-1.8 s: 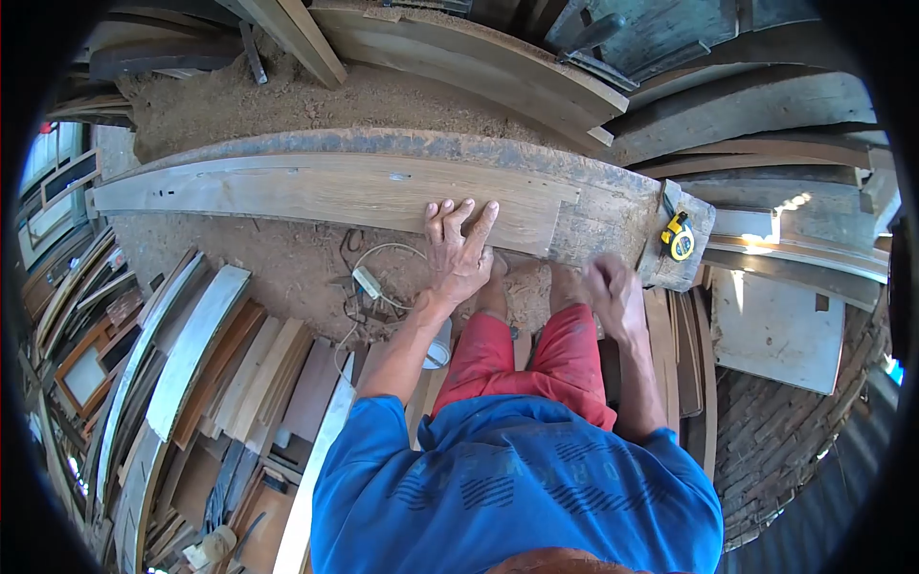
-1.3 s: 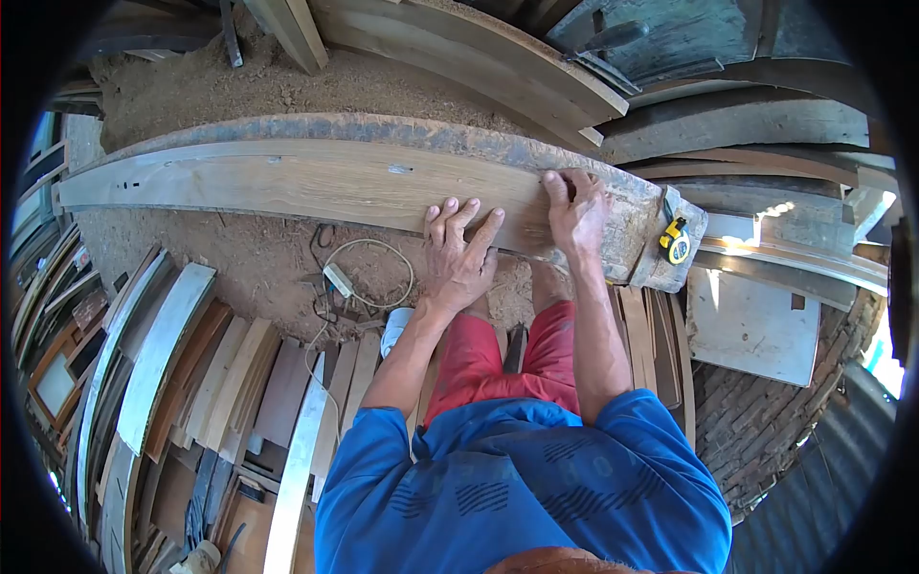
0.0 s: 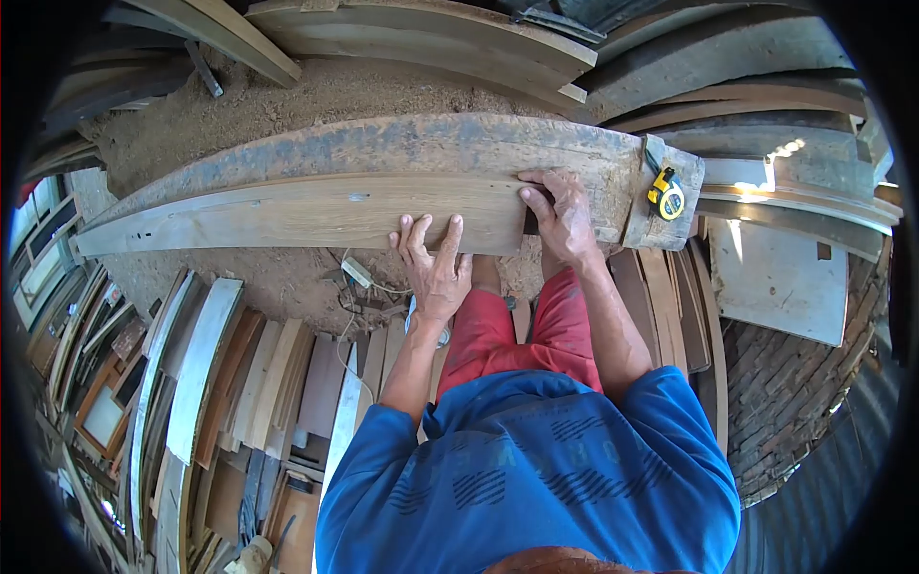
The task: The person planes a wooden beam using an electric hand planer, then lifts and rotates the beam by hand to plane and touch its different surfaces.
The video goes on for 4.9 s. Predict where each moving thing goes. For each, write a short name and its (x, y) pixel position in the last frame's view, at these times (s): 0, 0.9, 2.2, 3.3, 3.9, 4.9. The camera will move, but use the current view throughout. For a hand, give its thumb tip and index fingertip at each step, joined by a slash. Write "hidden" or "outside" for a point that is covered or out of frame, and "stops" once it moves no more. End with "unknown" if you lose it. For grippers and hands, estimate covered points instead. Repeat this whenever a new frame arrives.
long light wooden beam with mortise slot: (309, 214) (275, 208) (196, 205) (216, 239) (228, 270) (175, 338)
left hand: (464, 257)/(460, 219) (400, 234)/(391, 225) (388, 186)/(387, 180) (389, 268)/(388, 254) (364, 313)/(392, 279) (302, 441)/(305, 382)
right hand: (527, 192)/(527, 177) (523, 187)/(525, 179) (468, 238)/(452, 196) (454, 292)/(445, 248) (456, 324)/(474, 306) (402, 520)/(409, 443)

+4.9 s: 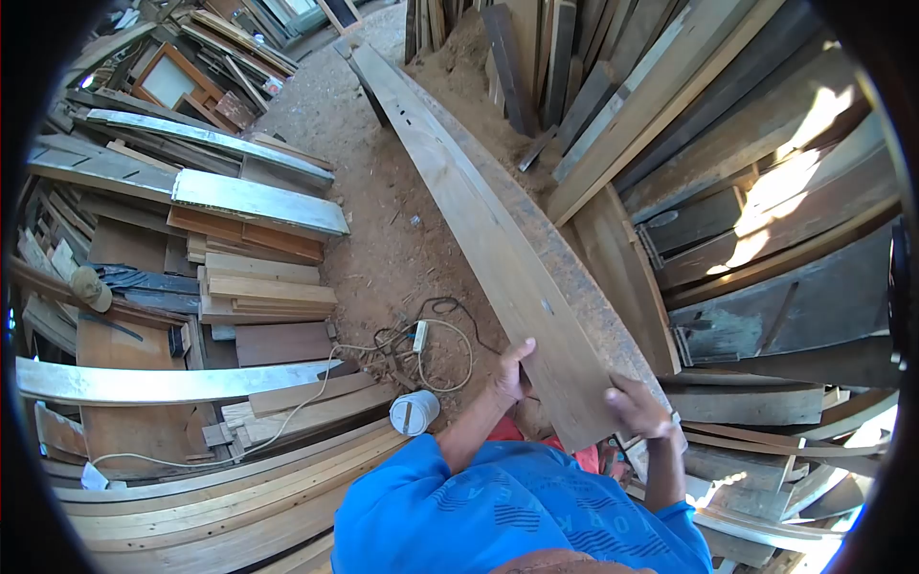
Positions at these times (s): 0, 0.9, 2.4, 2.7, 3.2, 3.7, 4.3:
long light wooden beam with mortise slot: (471, 215) (382, 346) (520, 230) (508, 212) (487, 191) (469, 174) (456, 150)
left hand: (531, 340)/(550, 329) (341, 301)/(385, 237) (540, 375)/(533, 372) (485, 385)/(479, 387) (440, 366)/(439, 369) (431, 376)/(432, 384) (428, 255)/(426, 258)
right hand: (606, 395)/(604, 384) outside/(493, 508) (632, 381)/(625, 380) (610, 361)/(632, 342) (576, 373)/(605, 348) (576, 373)/(592, 355) (528, 232)/(552, 229)

